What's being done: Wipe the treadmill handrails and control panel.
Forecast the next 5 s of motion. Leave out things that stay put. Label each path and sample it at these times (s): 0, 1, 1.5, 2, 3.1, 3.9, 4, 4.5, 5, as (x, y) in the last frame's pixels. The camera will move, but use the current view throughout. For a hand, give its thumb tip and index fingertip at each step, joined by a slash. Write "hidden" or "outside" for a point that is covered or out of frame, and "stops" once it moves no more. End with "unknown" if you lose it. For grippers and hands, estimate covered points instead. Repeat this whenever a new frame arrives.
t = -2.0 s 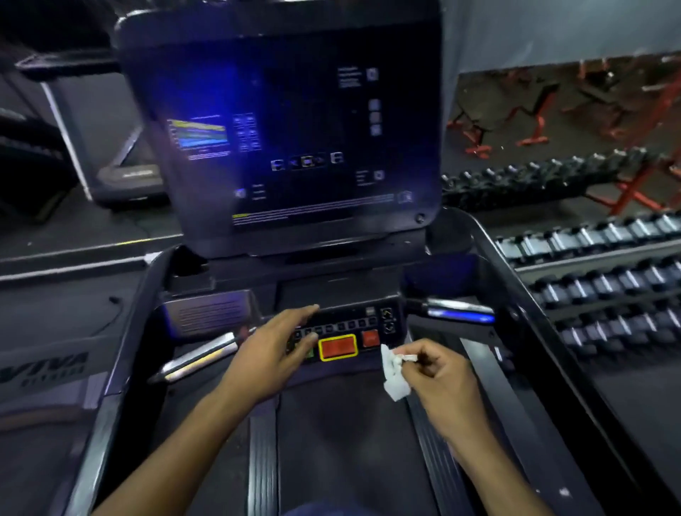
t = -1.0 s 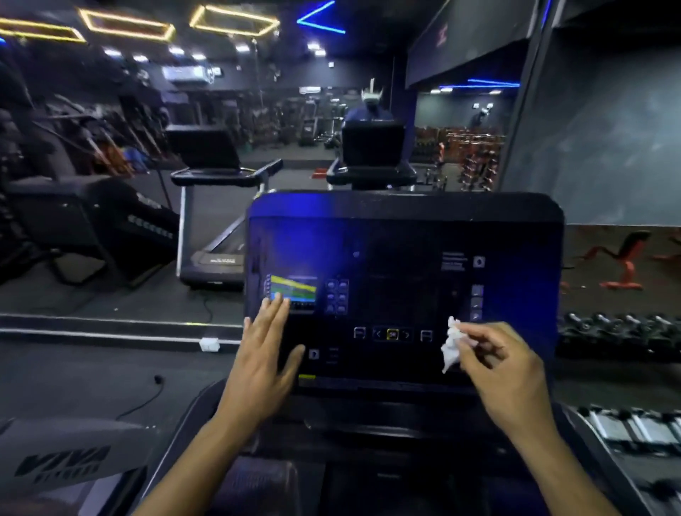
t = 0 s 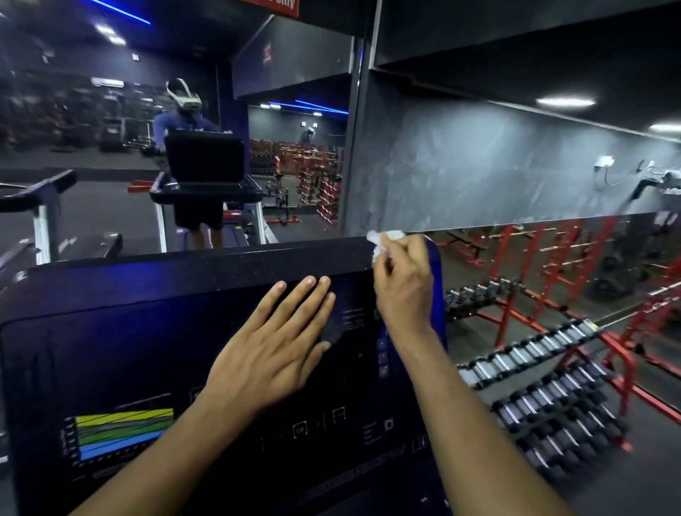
crumpled white wipe: (384, 241) (302, 252) (253, 261) (105, 265) (388, 325) (354, 290) (339, 293) (430, 276) (358, 312)
left hand: (320, 338)/(320, 290) (218, 401)/(223, 344) (132, 440)/(133, 376) (113, 462)/(111, 400) (241, 393)/(263, 338) (284, 369)/(292, 314) stops
right hand: (386, 253)/(384, 236) (306, 260)/(306, 253) (264, 264)/(264, 253) (125, 277)/(112, 271) (397, 324)/(392, 317) (359, 295)/(357, 291) (344, 299)/(341, 293) (434, 279)/(432, 275) (368, 313)/(367, 310)

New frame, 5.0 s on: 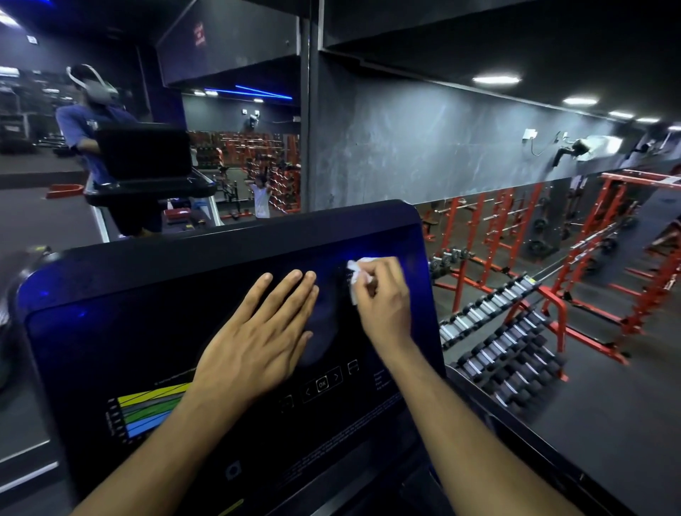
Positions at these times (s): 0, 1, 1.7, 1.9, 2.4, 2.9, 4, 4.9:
crumpled white wipe: (359, 273) (422, 287) (388, 305) (429, 300) (432, 332) (355, 366) (422, 383) (371, 375)
left hand: (306, 327)/(306, 280) (305, 329)/(308, 280) (306, 329)/(309, 280) (307, 330)/(310, 280) (314, 364)/(323, 316) (320, 384)/(324, 334) (313, 446)/(318, 391) (311, 447)/(317, 393)
right hand: (368, 273)/(366, 270) (425, 288)/(422, 286) (405, 309)/(400, 307) (432, 305)/(429, 302) (435, 330)/(433, 328) (364, 371)/(358, 368) (423, 388)/(424, 381) (378, 386)/(374, 379)

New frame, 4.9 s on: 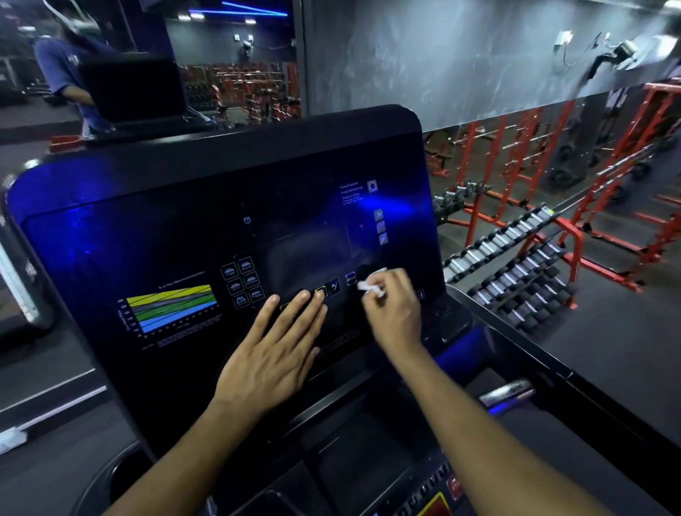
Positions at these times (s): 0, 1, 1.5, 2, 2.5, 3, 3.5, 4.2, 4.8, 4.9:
crumpled white wipe: (370, 286) (360, 293) (337, 275) (319, 244) (296, 171) (295, 238) (296, 299) (286, 321) (263, 302) (229, 251)
left hand: (314, 344)/(316, 299) (296, 319)/(282, 280) (289, 322)/(268, 286) (291, 378)/(248, 362) (310, 339)/(263, 346) (312, 344)/(267, 349) (313, 345)/(266, 350) (265, 352)/(214, 365) (264, 358)/(212, 373) (261, 362)/(207, 380)
right hand: (377, 296)/(372, 289) (373, 292)/(363, 293) (350, 264)/(336, 268) (335, 251)/(323, 250) (306, 166)/(309, 167) (307, 211)/(299, 217) (309, 286)/(303, 289) (290, 290)/(284, 297) (277, 267)/(266, 278) (254, 233)/(242, 243)

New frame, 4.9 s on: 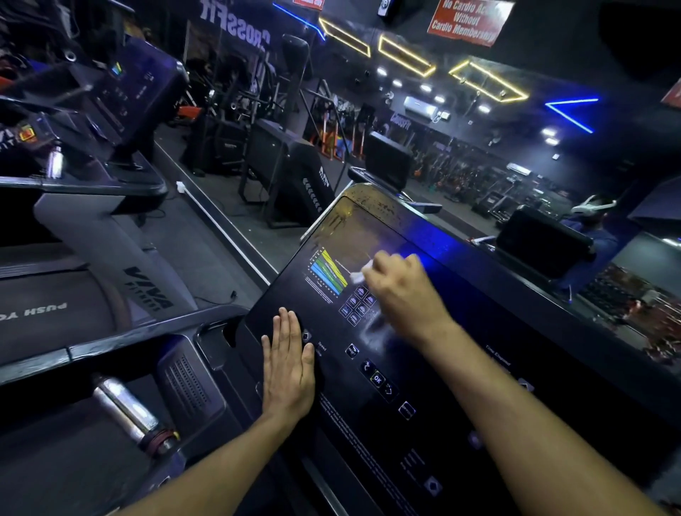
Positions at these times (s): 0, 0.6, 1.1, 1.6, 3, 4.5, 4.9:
crumpled white wipe: (363, 272) (332, 288) (317, 291) hidden (317, 235) (345, 295) (317, 337)
left hand: (305, 343)/(288, 312) (296, 340)/(277, 312) (295, 341)/(274, 313) (295, 345)/(275, 315) (261, 366)/(259, 327) (249, 308)/(265, 281) (303, 280)/(321, 254)
right hand: (382, 280)/(377, 283) (350, 288)/(352, 298) (342, 292)/(339, 300) (335, 278)/(333, 283) (342, 243)/(332, 244) (343, 300)/(342, 296) (326, 344)/(326, 336)

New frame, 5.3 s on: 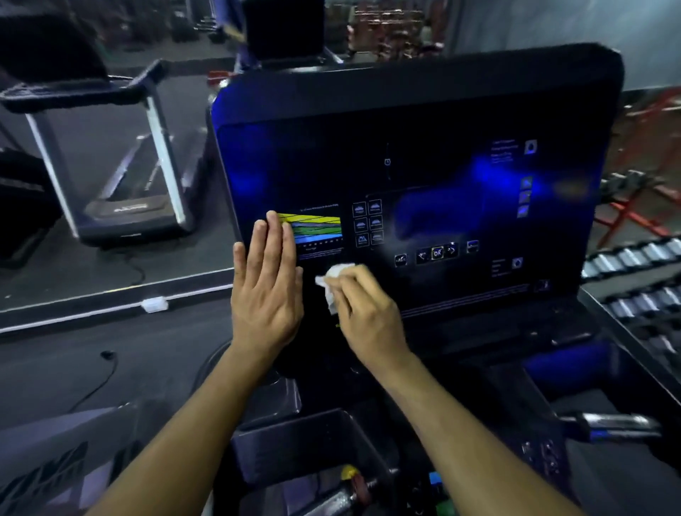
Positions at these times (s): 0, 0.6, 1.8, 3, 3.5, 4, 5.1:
crumpled white wipe: (333, 284) (326, 283) (450, 312) (523, 281) (573, 322) (514, 323) (277, 379)
left hand: (289, 263)/(276, 223) (284, 268)/(272, 226) (278, 270)/(275, 230) (388, 320)/(408, 274) (423, 382)/(445, 349) (432, 450)/(437, 406) outside/(301, 448)
right hand: (344, 286)/(336, 282) (336, 290)/(327, 283) (453, 318)/(451, 314) (532, 281)/(530, 275) (581, 328)/(584, 320) (512, 331)/(511, 325) (282, 383)/(283, 379)

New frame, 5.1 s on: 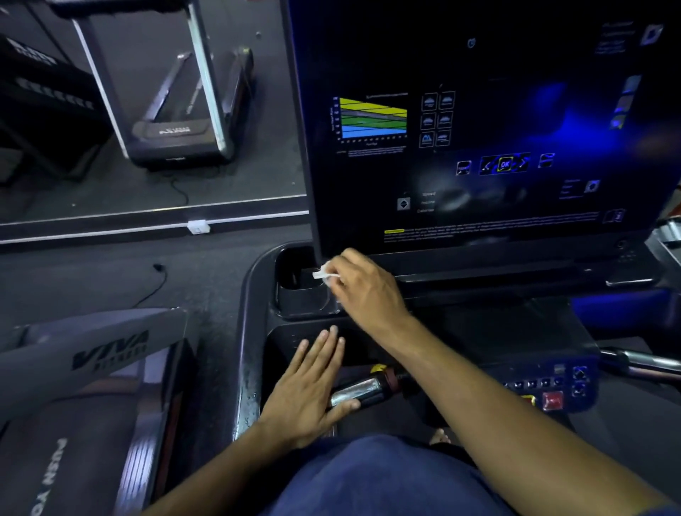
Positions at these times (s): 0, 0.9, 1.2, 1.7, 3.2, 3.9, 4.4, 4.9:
crumpled white wipe: (325, 275) (602, 267) (594, 317) (514, 351) (359, 369) (304, 382) (315, 411) (332, 400)
left hand: (355, 396)/(339, 340) (463, 363)/(460, 325) (468, 361)/(462, 324) (442, 358)/(426, 323) (256, 396)/(244, 362) stops
right hand: (329, 278)/(330, 275) (608, 274)/(601, 264) (603, 320)/(592, 311) (518, 353)/(513, 353) (368, 350)/(363, 362) (297, 374)/(296, 370) (322, 415)/(310, 399) (335, 399)/(327, 389)

